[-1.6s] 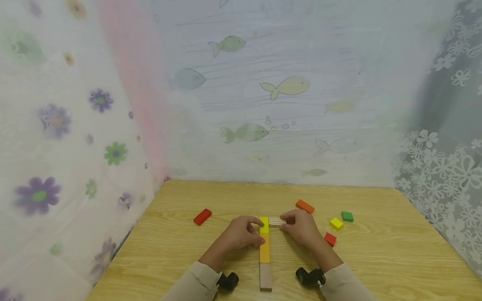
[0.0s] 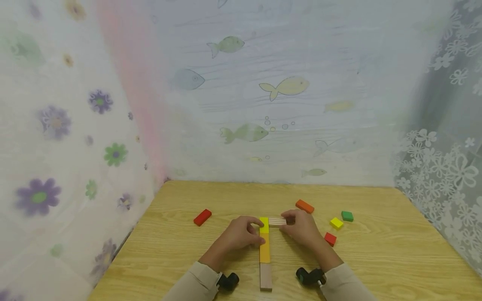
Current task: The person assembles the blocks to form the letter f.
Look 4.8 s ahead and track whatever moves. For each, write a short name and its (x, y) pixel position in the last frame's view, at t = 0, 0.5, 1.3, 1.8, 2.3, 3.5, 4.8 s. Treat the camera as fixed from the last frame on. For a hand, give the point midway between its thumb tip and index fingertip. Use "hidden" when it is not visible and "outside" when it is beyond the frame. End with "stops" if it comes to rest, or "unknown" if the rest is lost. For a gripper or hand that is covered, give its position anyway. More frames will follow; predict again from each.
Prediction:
left hand: (262, 233) (263, 233) (263, 233) (263, 233) (263, 231) (210, 209) (196, 223)

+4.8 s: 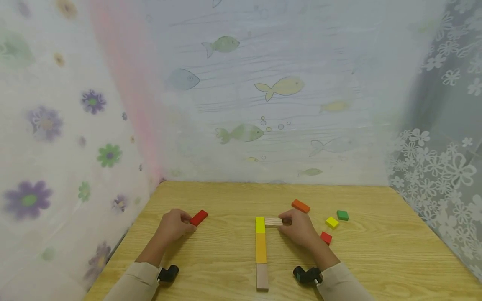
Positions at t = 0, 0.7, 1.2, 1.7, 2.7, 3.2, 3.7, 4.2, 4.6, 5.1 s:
long red block: (198, 218) (202, 218) (213, 217) (225, 217) (243, 221) stops
left hand: (192, 224) (196, 221) (206, 219) (218, 219) (237, 222) stops

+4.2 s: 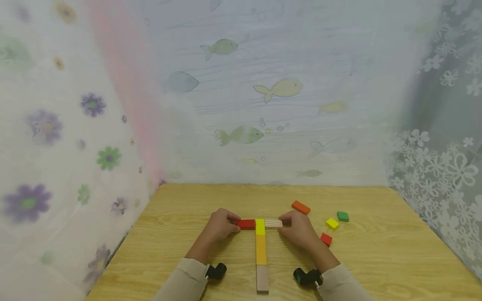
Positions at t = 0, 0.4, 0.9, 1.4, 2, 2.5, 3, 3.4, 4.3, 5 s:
right hand: (276, 224) (276, 224) (276, 224) (276, 223) (275, 222) (275, 219) (280, 215) (292, 223) (304, 236) (296, 239)

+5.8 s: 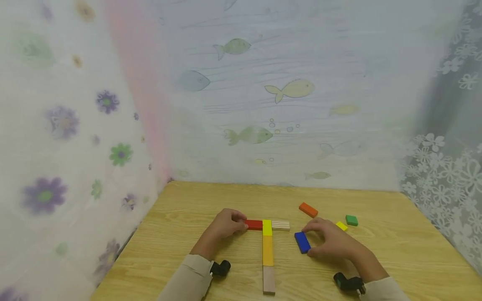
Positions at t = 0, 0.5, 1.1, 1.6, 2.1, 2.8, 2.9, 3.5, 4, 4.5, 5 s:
blue block: (303, 242) (301, 236) (291, 223) (282, 216) (278, 208) (272, 206) (271, 207) (268, 208) stops
right hand: (301, 242) (300, 236) (291, 224) (281, 217) (277, 209) (271, 207) (270, 207) (267, 208) stops

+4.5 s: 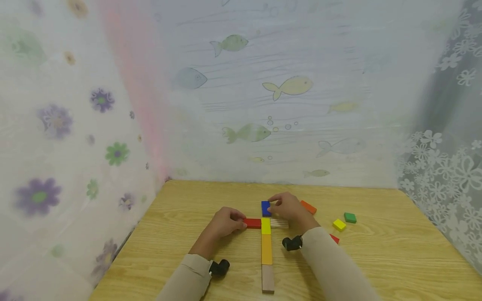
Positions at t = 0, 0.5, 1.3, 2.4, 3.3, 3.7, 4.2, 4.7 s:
right hand: (265, 206) (264, 207) (264, 208) (264, 209) (265, 207) (275, 204) (285, 199) (295, 200)

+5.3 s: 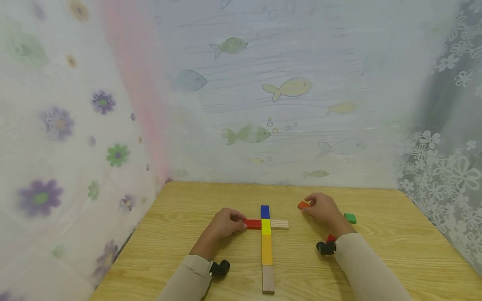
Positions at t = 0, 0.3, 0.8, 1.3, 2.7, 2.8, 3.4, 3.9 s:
long red-orange block: (306, 205) (306, 206) (306, 206) (299, 201) (276, 197) (275, 198) (271, 201) (271, 201)
right hand: (301, 205) (302, 208) (301, 208) (295, 204) (273, 198) (272, 198) (269, 201) (273, 197)

